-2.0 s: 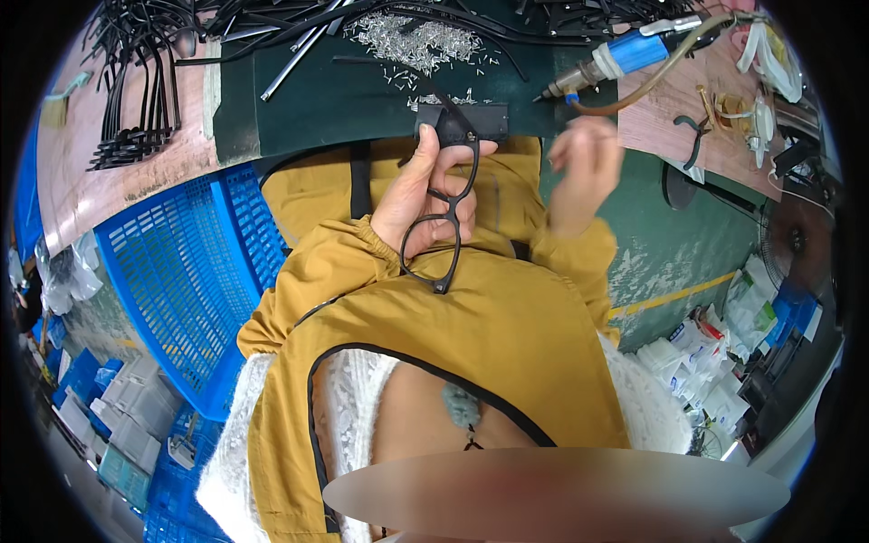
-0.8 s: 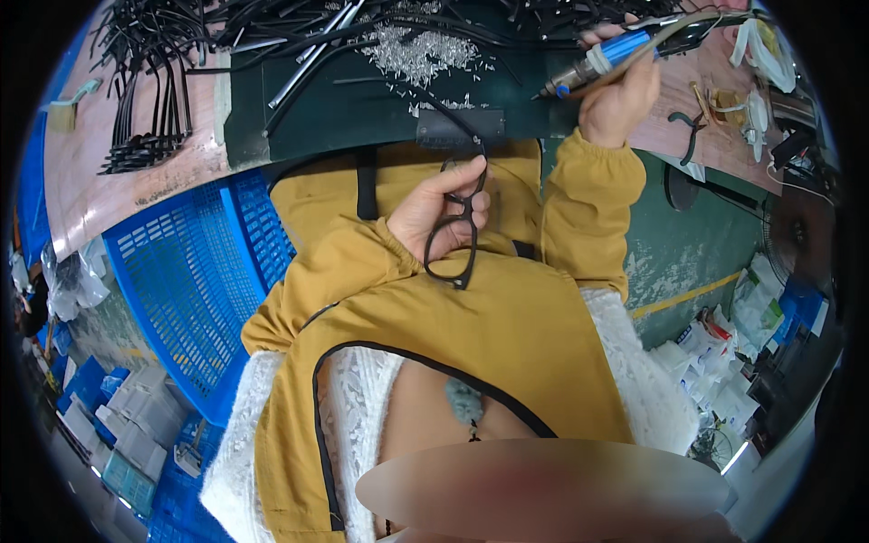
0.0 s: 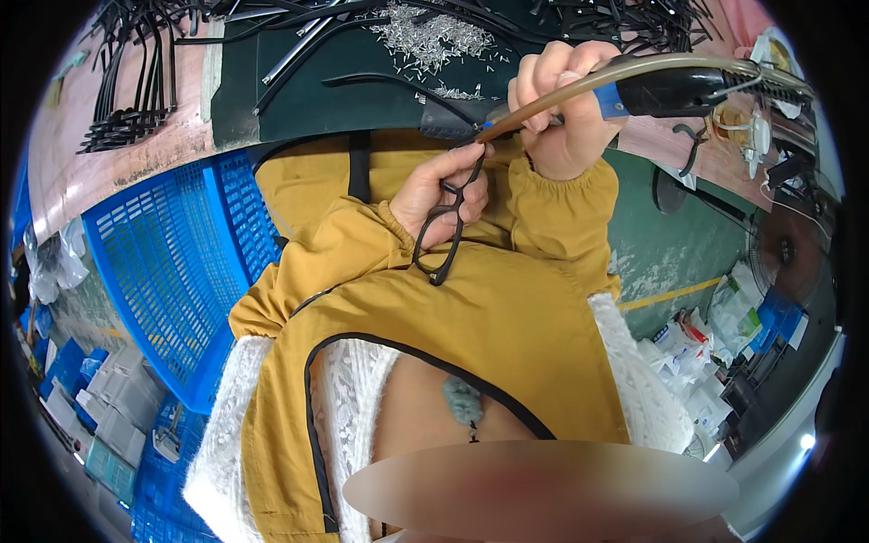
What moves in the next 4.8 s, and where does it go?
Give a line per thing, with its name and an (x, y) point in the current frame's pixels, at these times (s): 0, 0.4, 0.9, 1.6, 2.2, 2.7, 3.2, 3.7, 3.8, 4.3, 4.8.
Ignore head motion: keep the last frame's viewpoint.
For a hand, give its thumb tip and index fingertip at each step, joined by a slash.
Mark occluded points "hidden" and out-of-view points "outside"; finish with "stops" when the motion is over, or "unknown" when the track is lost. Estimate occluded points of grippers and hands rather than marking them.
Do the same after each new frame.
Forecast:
blue and black electric screwdriver: (608, 100) (604, 102) (608, 106) (643, 90) (654, 76) (654, 76) (635, 77) (607, 115) (602, 115) (605, 120) (623, 112)
left hand: (470, 139)/(493, 150) (472, 143)/(491, 153) (470, 141)/(491, 154) (475, 144)/(496, 155) (468, 142)/(477, 164) (466, 132)/(479, 155) (473, 147)/(492, 160) (475, 141)/(497, 151) (472, 139)/(494, 151) (474, 143)/(493, 159) (472, 137)/(495, 149)
right hand: (568, 69)/(577, 56) (555, 77)/(570, 61) (561, 81)/(579, 78) (643, 72)/(634, 67) (475, 121)/(467, 107) (483, 95)/(472, 82) (663, 78)/(638, 34) (570, 100)/(589, 73) (557, 102)/(580, 75) (554, 100)/(577, 86) (592, 97)/(596, 65)

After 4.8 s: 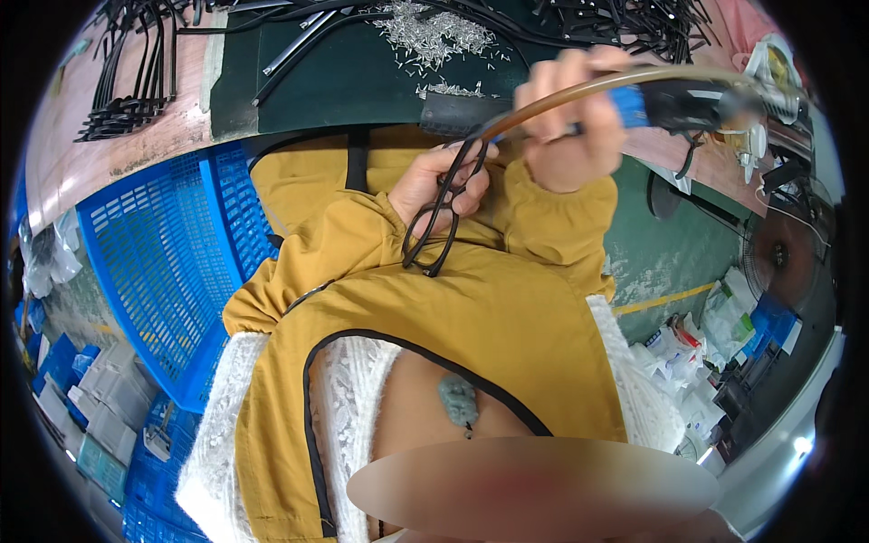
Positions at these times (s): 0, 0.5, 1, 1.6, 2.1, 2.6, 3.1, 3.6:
blue and black electric screwdriver: (623, 107) (609, 108) (598, 101) (628, 87) (622, 105) (627, 112) (641, 128) (629, 134)
left hand: (471, 135)/(493, 147) (467, 139)/(484, 152) (464, 134)/(480, 157) (462, 137)/(490, 153) (460, 114)/(491, 149) (457, 100)/(489, 149) stops
right hand: (592, 94)/(596, 62) (560, 88)/(585, 66) (540, 85)/(568, 65) (610, 80)/(605, 52) (699, 159)/(625, 80) (617, 96)/(617, 73) (616, 97)/(641, 87) (603, 111)/(625, 88)

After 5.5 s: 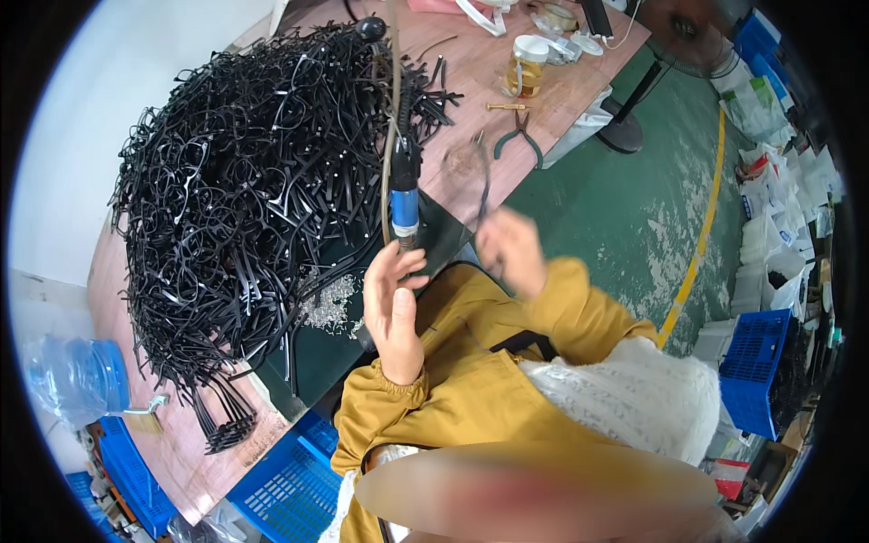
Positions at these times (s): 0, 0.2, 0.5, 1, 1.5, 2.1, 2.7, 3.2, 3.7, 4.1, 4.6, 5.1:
black eyeglass frame with one temple: (485, 210) (492, 79) (490, 71) (488, 59) (485, 48) stops
black eyeglass frame front: hidden hidden hidden hidden hidden (283, 350) (323, 361) (376, 368) (386, 369) (355, 368) (323, 385) (342, 379)
black eyeglass temple arm: hidden hidden hidden (430, 150) hidden hidden (450, 263) (396, 263) (398, 269) (378, 273) (311, 379) (333, 374)
left hand: (396, 282)/(394, 248) (379, 296)/(384, 280) (300, 357)/(292, 352) (273, 320)/(271, 323) (207, 235)/(197, 237) (242, 361)/(253, 344) (289, 366)/(304, 350) (401, 364)/(356, 359) (415, 360)/(373, 358) (375, 363)/(332, 356) (303, 384)/(306, 356) (308, 367)/(340, 342)
right hand: (481, 229)/(480, 243) (495, 95)/(495, 103) (441, 111)/(446, 103) (415, 123)/(421, 121) (435, 116)/(438, 118) (441, 173)/(444, 163) (436, 269)/(428, 262) (382, 306)/(380, 297) (383, 307)/(383, 302) (383, 313)/(368, 304) (266, 300)/(263, 300) (268, 292)/(268, 286)

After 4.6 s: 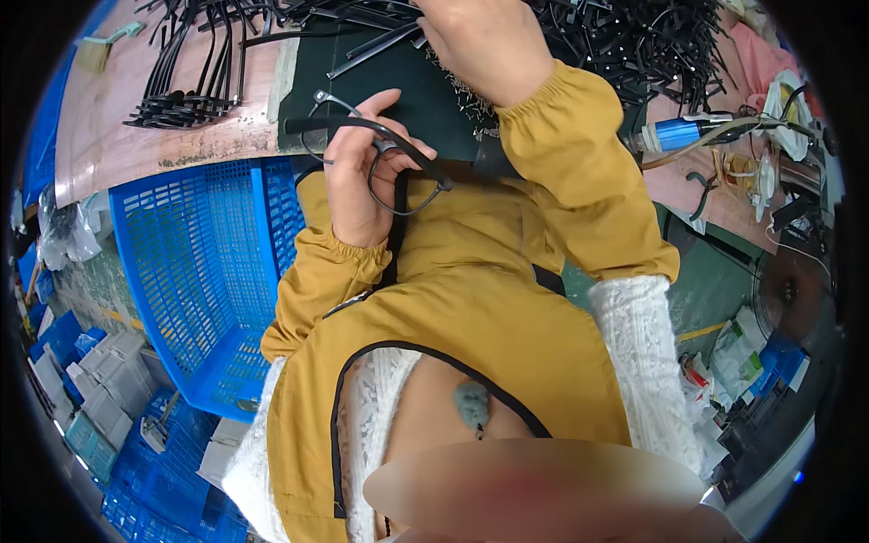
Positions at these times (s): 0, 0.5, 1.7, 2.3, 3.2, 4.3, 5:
blue and black electric screwdriver: (675, 133) (675, 133) (675, 133) (675, 133) (638, 104) (639, 156) (643, 159)
black eyeglass frame front: (379, 147) (414, 163) (475, 223) (473, 224) (486, 229) (503, 234) (503, 233)
black eyeglass temple arm: (372, 126) (409, 147) (489, 215) (486, 220) (484, 228) (475, 241) (472, 243)
black eyeglass temple arm: hidden (471, 30) (541, 112) (540, 100) (442, 98) (454, 114) (455, 120)
left hand: (359, 122)/(393, 95) (392, 111)/(453, 124) (489, 186)/(518, 190) (492, 183)/(517, 187) (496, 191)/(513, 188) (518, 190)/(527, 187) (517, 184)/(527, 188)
right hand: outside outside (511, 137)/(516, 131) (506, 138)/(509, 126) (662, 73)/(639, 59) (711, 201)/(646, 131) (603, 135)/(626, 133)

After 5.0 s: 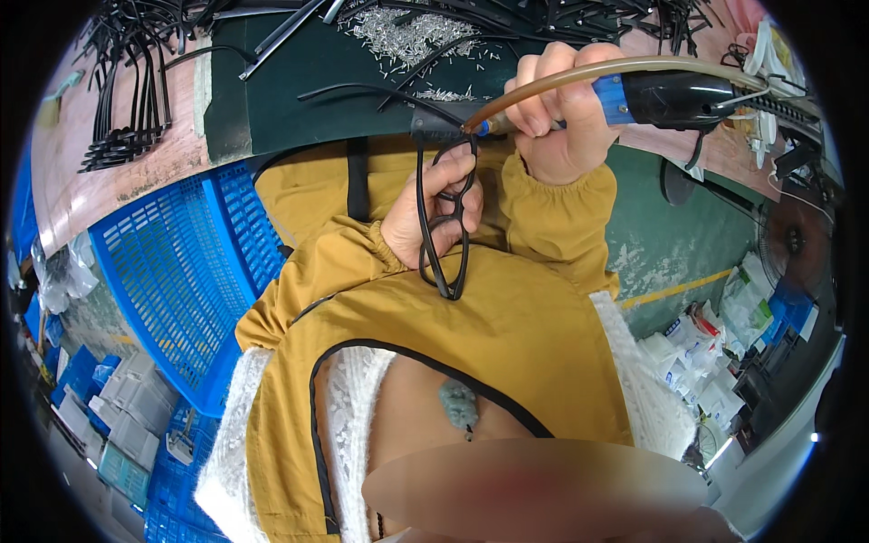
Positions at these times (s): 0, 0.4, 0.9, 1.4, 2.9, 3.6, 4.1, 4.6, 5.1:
blue and black electric screwdriver: (608, 100) (606, 102) (640, 41) (602, 51) (610, 84) (610, 84) (610, 84) (610, 84) (598, 56)
black eyeglass frame front: (458, 208) (455, 209) (389, 136) (425, 199) (408, 194) (414, 194) (432, 205) (425, 201) (435, 210)
black eyeglass temple arm: (424, 224) (425, 224) (408, 120) (500, 301) (517, 287) (526, 290) (535, 290) (540, 281) (518, 293)
black eyeglass temple arm: (384, 91) (387, 87) (346, 86) (527, 177) (518, 156) (515, 154) (526, 155) (528, 163) (528, 180)
left hand: (466, 151)/(481, 153) (466, 156)/(479, 158) (394, 129)/(405, 69) (446, 185)/(463, 155) (430, 187)/(467, 144) (431, 183)/(469, 142) (442, 190)/(477, 151) stops
right hand: (549, 77)/(581, 70) (575, 89)/(572, 87) outside (593, 9)/outside (509, 162)/(512, 158) (513, 151)/(514, 153) (522, 149)/(528, 158) (536, 142)/(532, 146) (631, 34)/outside

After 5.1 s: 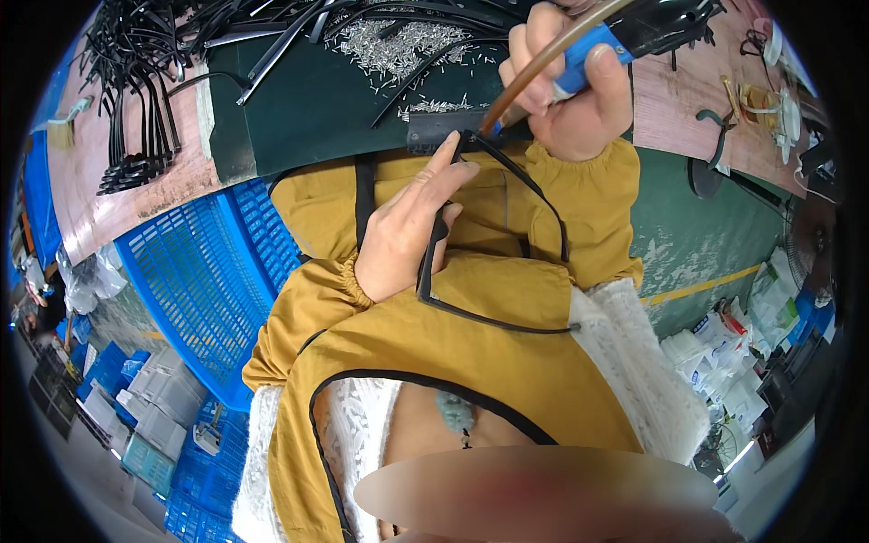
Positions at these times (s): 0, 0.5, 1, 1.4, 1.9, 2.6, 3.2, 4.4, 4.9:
blue and black electric screwdriver: (589, 57) (561, 32) (619, 79) (652, 31) (653, 43) stops
black eyeglass frame front: (440, 221) (438, 222) (451, 210) (201, 141) (175, 130) stops
black eyeglass temple arm: (496, 323) (487, 323) (480, 293) (118, 178) (119, 134) stops
black eyeglass temple arm: (535, 187) (530, 190) (533, 172) (217, 68) (209, 77) stops
black eyeglass frame front: hidden hidden hidden hidden hidden hidden hidden (383, 193) (306, 164)
black eyeglass temple arm: hidden hidden hidden hidden hidden (663, 80) (572, 127) (509, 86) (426, 218)
left hand: (441, 207)/(467, 168) (444, 205)/(469, 169) (444, 213)/(454, 178) (152, 161)/(201, 165) (137, 154)/(123, 135) outside unknown
right hand: (623, 28)/outside (559, 5)/outside (638, 54)/(598, 33) (651, 7)/outside (686, 40)/(669, 22) (675, 55)/(672, 58) (524, 119)/(508, 111) (439, 123)/(434, 96) (419, 40)/outside

